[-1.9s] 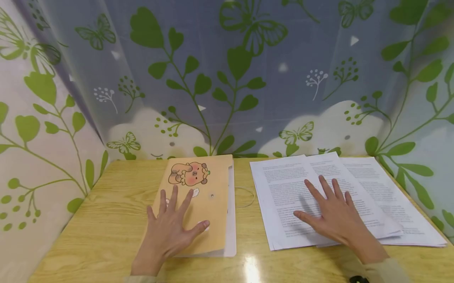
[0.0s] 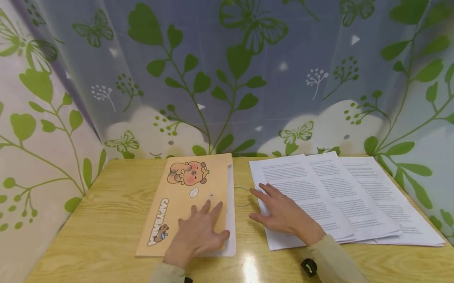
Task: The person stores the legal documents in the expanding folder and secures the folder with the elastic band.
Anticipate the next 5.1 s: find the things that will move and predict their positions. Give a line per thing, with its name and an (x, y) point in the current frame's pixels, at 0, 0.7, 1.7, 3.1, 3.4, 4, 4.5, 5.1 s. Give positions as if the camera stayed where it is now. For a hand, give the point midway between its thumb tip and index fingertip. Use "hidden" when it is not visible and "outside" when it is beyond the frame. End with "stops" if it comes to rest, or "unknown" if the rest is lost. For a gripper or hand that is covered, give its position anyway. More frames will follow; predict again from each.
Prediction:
left hand: (225, 212) (220, 203) (211, 202) (192, 190) stops
right hand: (250, 199) (237, 201) (234, 208) (245, 201) (260, 195) (287, 188) (301, 189) (312, 191)

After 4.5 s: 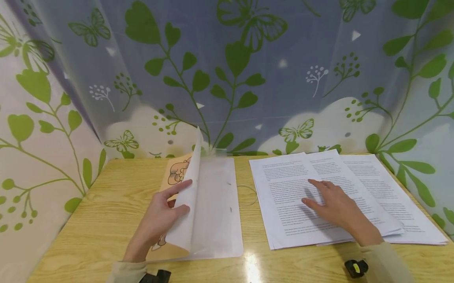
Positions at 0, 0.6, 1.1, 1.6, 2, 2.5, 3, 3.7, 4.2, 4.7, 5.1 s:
stack of printed white documents: (297, 197) (297, 197) (297, 197) (301, 197) (301, 197) (300, 196) (303, 198) (303, 198) (304, 195) (303, 191) (300, 187)
right hand: (301, 188) (312, 190) (311, 192) (314, 191) (313, 189) (313, 191) (315, 189) (321, 187) (324, 187) (326, 185) (323, 182)

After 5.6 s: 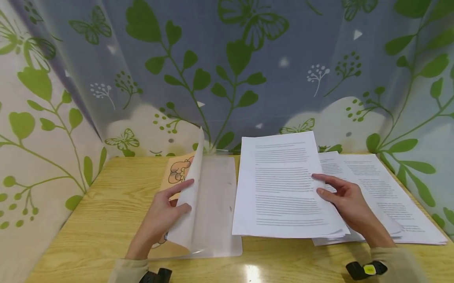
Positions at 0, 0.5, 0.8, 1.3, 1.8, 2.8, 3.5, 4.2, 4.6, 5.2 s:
stack of printed white documents: (284, 186) (269, 184) (261, 184) (252, 185) (243, 186) (235, 185) (225, 188) (218, 189) (214, 189) (212, 190)
right hand: (309, 180) (297, 178) (289, 178) (279, 178) (272, 176) (265, 173) (250, 176) (238, 179) (231, 179) (225, 181)

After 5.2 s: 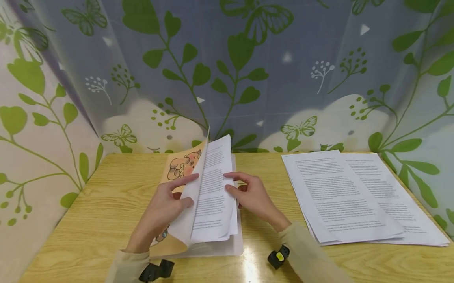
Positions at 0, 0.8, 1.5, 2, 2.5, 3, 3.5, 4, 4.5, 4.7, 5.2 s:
orange capybara expanding folder: (193, 194) (193, 195) (192, 195) (191, 195) (188, 194) (187, 193) (186, 193) stops
left hand: (197, 186) (197, 185) (195, 185) (194, 186) (190, 186) (188, 185) (187, 184) (183, 183) stops
right hand: (225, 180) (216, 182) (218, 181) (234, 178) (262, 180) (287, 181) (303, 182) (322, 184) (337, 187) (343, 188) (352, 191)

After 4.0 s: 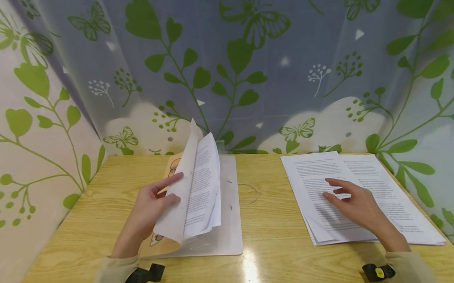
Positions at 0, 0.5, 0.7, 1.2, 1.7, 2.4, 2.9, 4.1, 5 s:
right hand: (320, 184) (335, 188) (341, 188) (350, 192) (350, 196) (352, 195) (352, 194) (355, 185) (354, 189)

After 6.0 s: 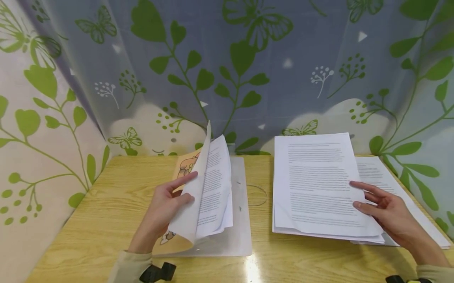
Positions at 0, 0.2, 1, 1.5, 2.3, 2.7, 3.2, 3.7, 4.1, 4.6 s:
stack of printed white documents: (321, 186) (317, 186) (299, 189) (291, 192) (282, 191) (283, 191) (278, 189) (269, 189) (264, 188) (259, 189)
right hand: (346, 190) (341, 190) (324, 190) (314, 190) (305, 187) (307, 185) (301, 184) (294, 183) (290, 183) (286, 184)

